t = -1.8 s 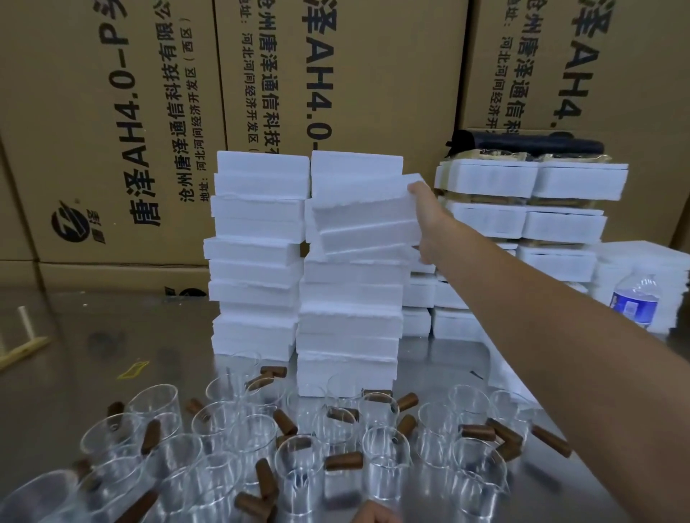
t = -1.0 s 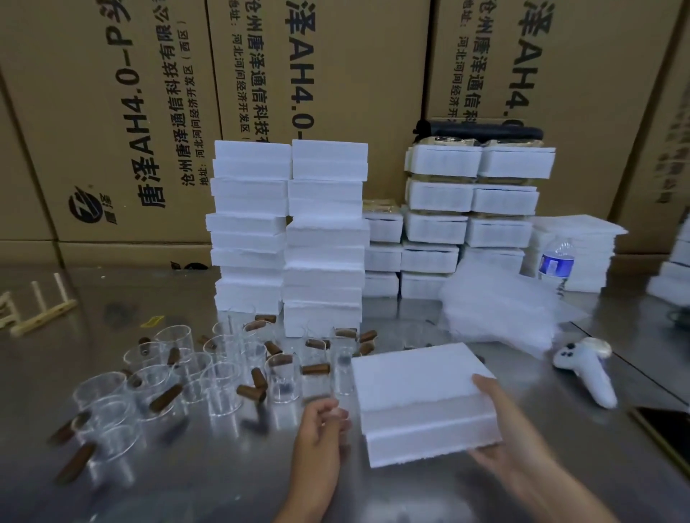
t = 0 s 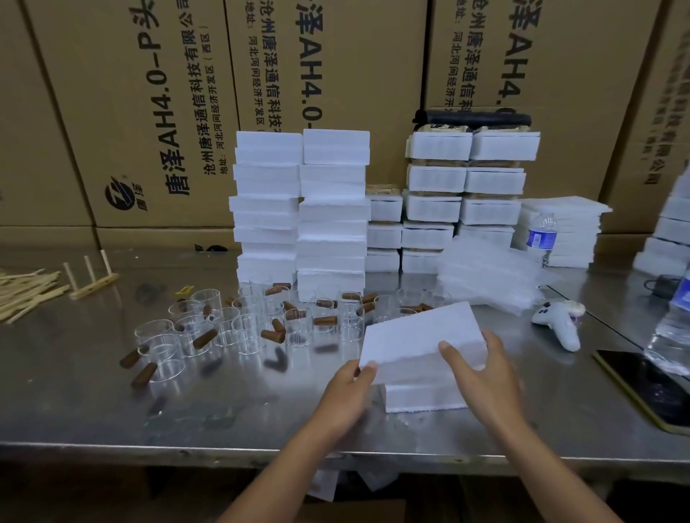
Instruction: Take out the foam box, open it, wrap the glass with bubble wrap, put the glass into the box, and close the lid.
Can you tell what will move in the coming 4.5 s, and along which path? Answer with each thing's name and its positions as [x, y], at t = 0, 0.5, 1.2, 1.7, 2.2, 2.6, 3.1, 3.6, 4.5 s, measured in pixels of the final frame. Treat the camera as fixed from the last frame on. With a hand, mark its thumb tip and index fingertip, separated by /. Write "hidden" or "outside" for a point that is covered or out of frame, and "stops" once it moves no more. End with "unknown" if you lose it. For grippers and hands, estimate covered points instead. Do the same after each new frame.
white foam box lid: [423, 342] [350, 307] [321, 361] stops
glass cup with wooden handle: [403, 323] [403, 323] [403, 323] [403, 323] [389, 295] [368, 280] [356, 275] [358, 277] [310, 261]
clear bubble wrap bag: hidden hidden hidden hidden hidden hidden hidden [482, 265] [358, 302]
left hand: [371, 357]/[377, 359] [314, 311]/[309, 303] [279, 340]/[279, 329] [336, 311]/[340, 299] [387, 302]/[378, 291] [371, 278]/[377, 284] [362, 282]/[371, 281] [361, 284]/[373, 285] [302, 262]/[323, 264]
right hand: [442, 339]/[470, 323] [333, 337]/[355, 280] [382, 321]/[380, 299] [406, 333]/[403, 324] [397, 300]/[402, 301] [367, 282]/[369, 269] [439, 256]/[441, 248] [473, 272]/[477, 274] [380, 323]/[376, 327]

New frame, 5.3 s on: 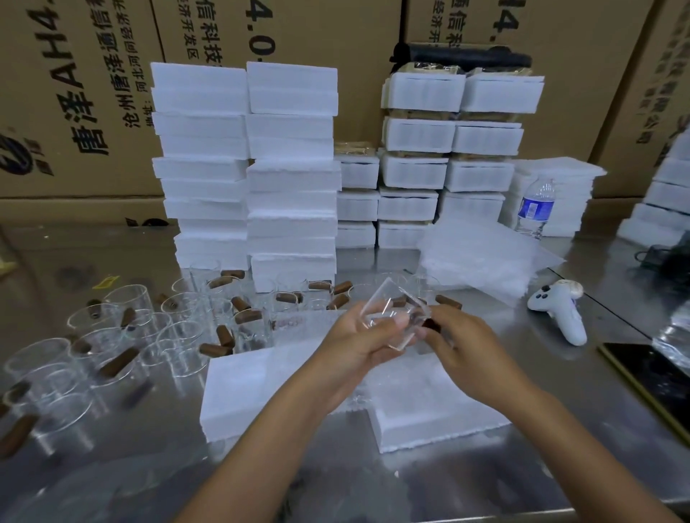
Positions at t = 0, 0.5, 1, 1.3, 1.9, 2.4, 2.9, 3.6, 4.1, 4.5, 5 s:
glass cup with wooden handle: [392, 314] [439, 292] [422, 306] [400, 315] [373, 299] [369, 292] [341, 312] [313, 308] [319, 329] [322, 328] [339, 324]
clear bubble wrap bag: [318, 340] [338, 342] [357, 346] [376, 336] [362, 313] [387, 322] [384, 314] [353, 289] [355, 301] [361, 304] [364, 277]
left hand: [412, 316]/[405, 301] [395, 348]/[380, 338] [366, 329]/[367, 334] [361, 312]/[360, 317] [397, 338]/[409, 333] [328, 257]/[310, 238] [338, 271]/[351, 273] [291, 285]/[315, 270] [297, 318]/[319, 293] [306, 302]/[325, 292] [319, 306]/[325, 292]
right hand: [415, 324]/[404, 323] [451, 325]/[443, 324] [443, 332]/[433, 334] [426, 340]/[418, 344] [383, 333]/[376, 338] [407, 347]/[390, 341] [369, 330]/[360, 326] [412, 312]/[398, 278] [424, 255]/[418, 259] [429, 221]/[418, 225] [360, 324]/[352, 313]

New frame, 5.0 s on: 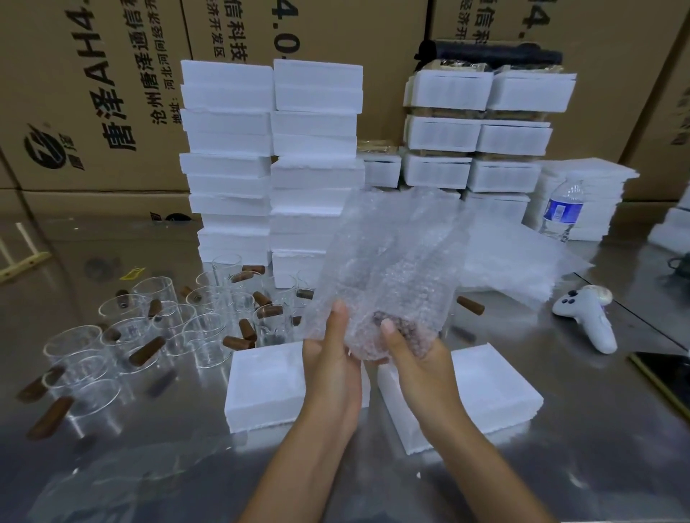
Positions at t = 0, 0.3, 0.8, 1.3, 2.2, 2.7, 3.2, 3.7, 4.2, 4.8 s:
glass cup with wooden handle: [364, 321] [368, 322] [367, 325] [374, 329] [382, 340] [373, 338] [363, 340] [428, 343] [444, 373] [427, 373]
clear bubble wrap bag: [390, 275] [397, 278] [392, 295] [383, 295] [386, 321] [373, 330] [364, 335] [431, 340] [446, 370] [430, 371]
left hand: [346, 302]/[349, 289] [369, 316]/[335, 284] [381, 343]/[366, 294] [399, 350]/[383, 303] [415, 370]/[382, 311] [401, 368]/[365, 288] [395, 361]/[369, 327] [450, 364]/[428, 351] [409, 355]/[423, 354] [391, 392]/[396, 361]
right hand: [387, 322]/[378, 310] [396, 313]/[398, 314] [429, 296]/[423, 304] [396, 305]/[385, 306] [380, 316]/[399, 286] [381, 301]/[386, 337] [394, 311]/[389, 307] [462, 311]/[442, 321] [470, 338]/[454, 346] [492, 365]/[500, 347]

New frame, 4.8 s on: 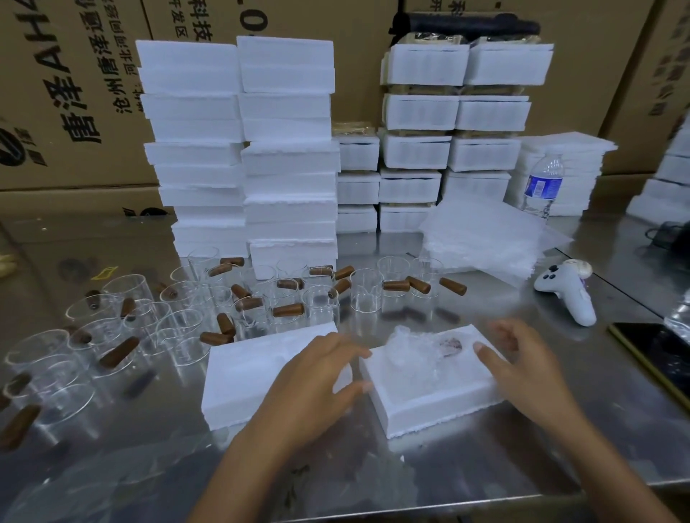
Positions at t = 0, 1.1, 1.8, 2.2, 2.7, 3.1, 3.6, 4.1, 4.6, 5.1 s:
white foam box lid: [273, 374] [288, 321] [370, 330] [366, 343] [365, 346] [362, 345] [365, 349] stops
white foam box base: [434, 383] [417, 382] [359, 405] [359, 405] [359, 405] [359, 405] [359, 405] [359, 405] [359, 405] [355, 413]
left hand: [372, 378]/[377, 347] [315, 340]/[321, 324] [328, 363]/[295, 307] [313, 363]/[303, 320] [306, 359]/[301, 310] [298, 347]/[304, 306] [306, 353]/[305, 308] [303, 351]/[305, 312] [300, 347]/[307, 317] [312, 354]/[306, 315]
right hand: [474, 345]/[482, 326] [470, 361]/[474, 341] [451, 325]/[434, 314] [435, 323]/[426, 315] [433, 332]/[423, 326] [429, 322]/[418, 308] [428, 337]/[413, 324] [426, 330]/[412, 324] [425, 339]/[412, 330] [417, 365]/[396, 361]

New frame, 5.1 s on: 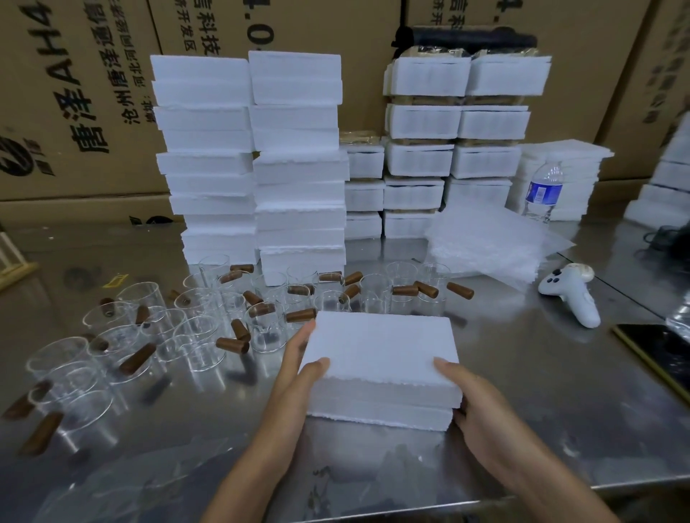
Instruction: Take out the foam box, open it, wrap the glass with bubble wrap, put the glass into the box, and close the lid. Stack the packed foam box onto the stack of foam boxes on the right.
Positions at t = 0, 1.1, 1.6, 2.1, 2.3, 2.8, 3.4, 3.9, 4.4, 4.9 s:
white foam box lid: [381, 356] [408, 203] [397, 217] [388, 227] stops
white foam box base: [378, 413] [408, 230] [397, 241] [391, 248] stops
left hand: [330, 358]/[323, 319] [373, 344]/[380, 339] unknown
right hand: [434, 367]/[411, 364] [430, 193]/[439, 204] unknown

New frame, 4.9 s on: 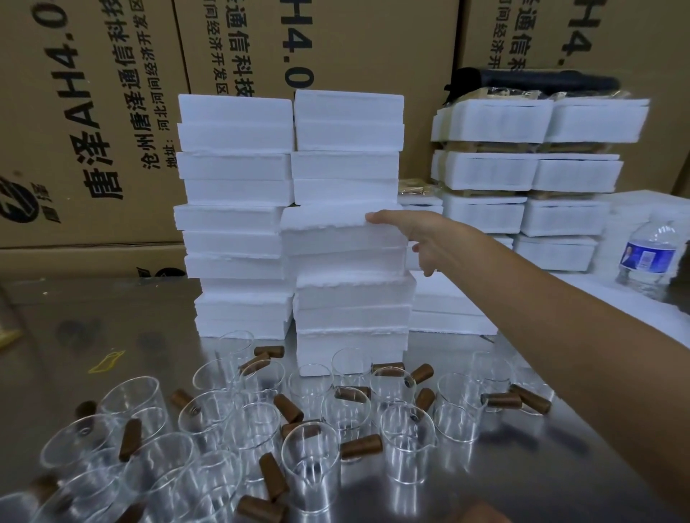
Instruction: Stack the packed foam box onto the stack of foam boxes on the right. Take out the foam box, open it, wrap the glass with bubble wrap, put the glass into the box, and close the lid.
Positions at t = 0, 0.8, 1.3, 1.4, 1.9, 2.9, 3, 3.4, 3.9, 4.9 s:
white foam box lid: hidden hidden hidden [351, 229] [355, 216] outside outside outside outside outside
white foam box base: hidden hidden [350, 266] [350, 266] [357, 256] outside outside outside stops

